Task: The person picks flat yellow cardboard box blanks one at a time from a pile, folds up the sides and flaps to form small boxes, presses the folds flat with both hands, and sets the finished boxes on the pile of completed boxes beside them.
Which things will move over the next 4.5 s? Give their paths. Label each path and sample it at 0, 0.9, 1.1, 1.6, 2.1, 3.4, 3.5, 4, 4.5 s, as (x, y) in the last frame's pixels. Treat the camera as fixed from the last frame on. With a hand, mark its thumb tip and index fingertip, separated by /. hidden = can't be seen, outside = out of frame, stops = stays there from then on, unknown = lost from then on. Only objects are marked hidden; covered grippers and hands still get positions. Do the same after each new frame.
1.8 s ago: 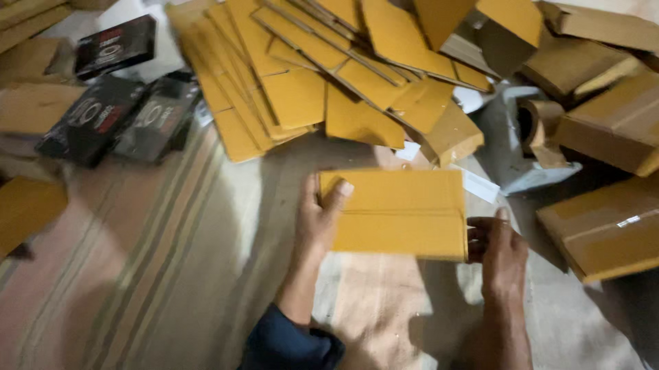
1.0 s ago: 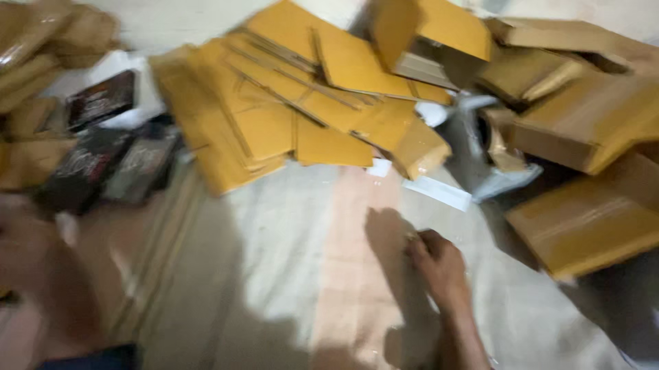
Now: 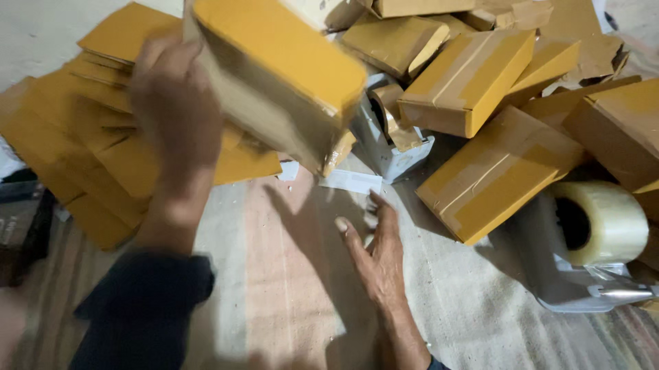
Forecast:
small yellow cardboard box: (276, 80) (293, 300) (305, 287) (301, 292) (301, 287) (320, 282) (319, 282) stops
left hand: (190, 63)/(200, 48) (221, 331)/(225, 267) (225, 332)/(214, 258) (239, 260)/(242, 221) (227, 270)/(249, 224) (289, 333)/(281, 235) (287, 337)/(281, 235) (295, 280)/(280, 247) (259, 246)/(265, 229)
right hand: (340, 227)/(366, 200) (393, 234)/(343, 224) (402, 205)/(368, 201) (367, 275)/(349, 248) (380, 273)/(352, 243) (398, 263)/(398, 205) (391, 263)/(391, 207) (376, 250)/(365, 228) (360, 257)/(361, 223)

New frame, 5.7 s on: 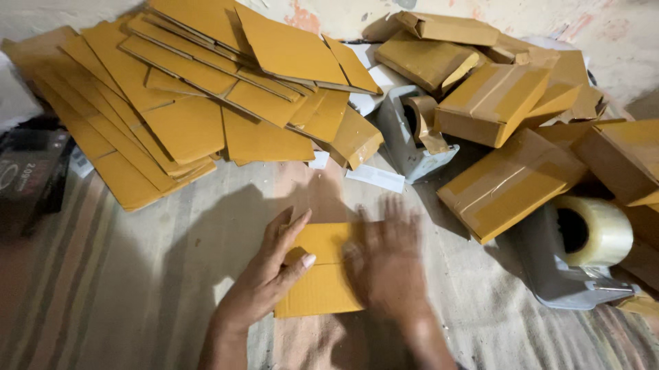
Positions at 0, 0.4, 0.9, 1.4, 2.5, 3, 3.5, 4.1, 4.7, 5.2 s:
small yellow cardboard box: (342, 268) (342, 267) (340, 265) (338, 265) (341, 264) (339, 260) (342, 247) (337, 234) (334, 245) (344, 253)
left hand: (305, 258)/(306, 216) (299, 245)/(302, 211) (312, 257)/(312, 219) (314, 258)/(304, 218) (332, 297)/(334, 228) (318, 259)/(280, 215) (319, 263)/(268, 202) (284, 226)/(272, 206) (283, 271)/(279, 202) (293, 234)/(287, 207)
right hand: (345, 242)/(359, 201) (355, 244)/(375, 204) (351, 251)/(364, 211) (360, 248)/(376, 208) (358, 278)/(355, 226) (363, 264)/(382, 217) (369, 249)/(411, 194) (398, 239)/(407, 204) (436, 246)/(399, 198) (398, 225)/(383, 205)

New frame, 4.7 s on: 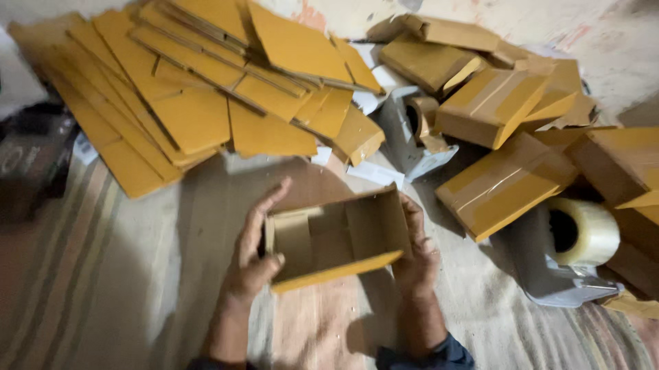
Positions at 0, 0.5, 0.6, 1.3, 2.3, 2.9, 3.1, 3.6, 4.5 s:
small yellow cardboard box: (336, 238) (344, 247) (345, 251) (343, 243) (343, 248) (341, 243) (340, 244) (336, 244) (331, 247)
left hand: (286, 261)/(284, 194) (294, 226)/(289, 200) (294, 226)/(291, 203) (292, 225)/(280, 216) (313, 240)/(307, 214) (302, 234)/(295, 221) (273, 221)/(281, 209) (264, 223)/(261, 177) (310, 216)/(292, 194)
right hand: (434, 241)/(399, 195) (397, 221)/(382, 201) (396, 223)/(381, 213) (397, 232)/(382, 211) (357, 284)/(386, 209) (354, 224)/(399, 193) (347, 221)/(376, 193) (279, 250)/(291, 204) (338, 222)/(356, 198)

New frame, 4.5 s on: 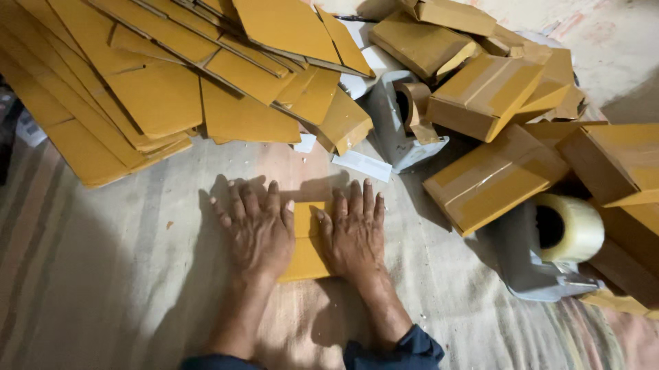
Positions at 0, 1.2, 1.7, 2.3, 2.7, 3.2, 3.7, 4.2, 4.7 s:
small yellow cardboard box: (314, 239) (320, 252) (325, 255) (330, 255) (332, 251) (335, 252) (335, 254) (331, 252) (329, 249)
left hand: (292, 207)/(273, 183) (314, 225)/(282, 216) (314, 234)/(260, 204) (315, 226)/(271, 207) (288, 212)/(278, 215) (293, 212)/(280, 213) (297, 216)/(274, 217) (325, 234)/(274, 197) (317, 230)/(296, 193)
right hand: (322, 213)/(341, 188) (341, 216)/(359, 200) (349, 217)/(374, 214) (374, 205)/(380, 204) (298, 231)/(312, 193) (312, 221)/(327, 185) (321, 224)/(336, 190) (347, 219)/(374, 191) (330, 225)/(350, 191)

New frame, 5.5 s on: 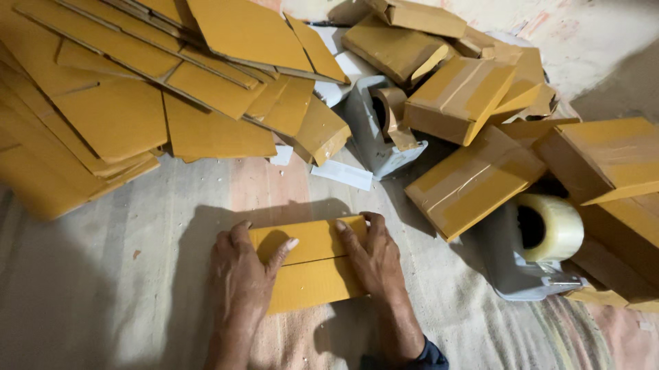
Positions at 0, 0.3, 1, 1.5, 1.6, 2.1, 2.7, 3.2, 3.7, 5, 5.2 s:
small yellow cardboard box: (309, 263) (307, 263) (305, 233) (284, 260) (283, 264) (279, 269) (286, 270) (299, 267) (294, 269) (300, 257) (300, 257)
left hand: (294, 245)/(243, 227) (296, 253)/(231, 210) (271, 251)/(242, 212) (264, 263)/(251, 230) (267, 250)/(253, 223) (256, 240)/(239, 232) (255, 240)/(231, 211) (277, 241)/(254, 208) (282, 241)/(253, 210) (278, 231)/(238, 222) (278, 232)/(234, 216)
right hand: (341, 225)/(362, 219) (345, 214)/(355, 221) (369, 208)/(351, 196) (334, 235)/(335, 216) (328, 237)/(336, 208) (301, 232)/(315, 200) (320, 225)/(341, 192) (306, 235)/(324, 198) (311, 237)/(329, 202) (338, 214)/(345, 211) (335, 215)/(344, 214)

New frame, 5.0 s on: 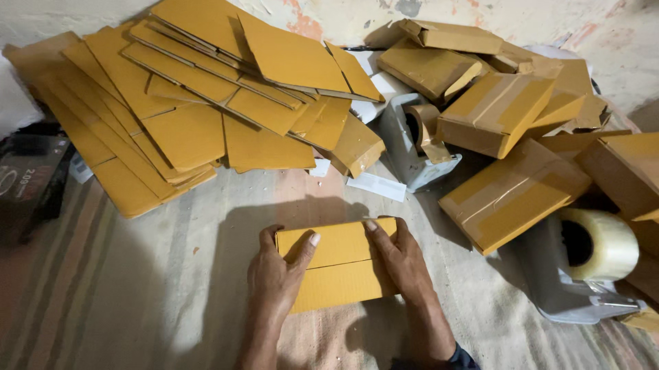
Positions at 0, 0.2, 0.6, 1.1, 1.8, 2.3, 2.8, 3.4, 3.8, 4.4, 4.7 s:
small yellow cardboard box: (335, 264) (335, 263) (329, 262) (335, 264) (330, 265) (299, 235) outside hidden hidden hidden hidden
flat yellow cardboard box blank: (306, 61) (306, 61) (306, 61) (306, 61) (306, 61) (306, 61) (306, 61) (306, 61) (316, 67) (308, 224) (303, 224)
left hand: (314, 237)/(279, 229) (315, 239)/(276, 223) (309, 244)/(271, 220) (325, 254)/(270, 217) (317, 249)/(266, 219) (235, 226)/(219, 215) outside (250, 87)/(249, 115) (248, 82)/(254, 100) (205, 286)/(206, 289) (225, 240)/(215, 245)
right hand: (372, 224)/(379, 222) (368, 225)/(378, 225) (364, 224)/(368, 222) (367, 223)/(383, 215) (346, 240)/(385, 205) (390, 212)/(384, 202) (367, 220)/(360, 214) (372, 221)/(364, 212) (384, 218)/(377, 207) (375, 213)/(396, 197) (379, 206)/(380, 196)

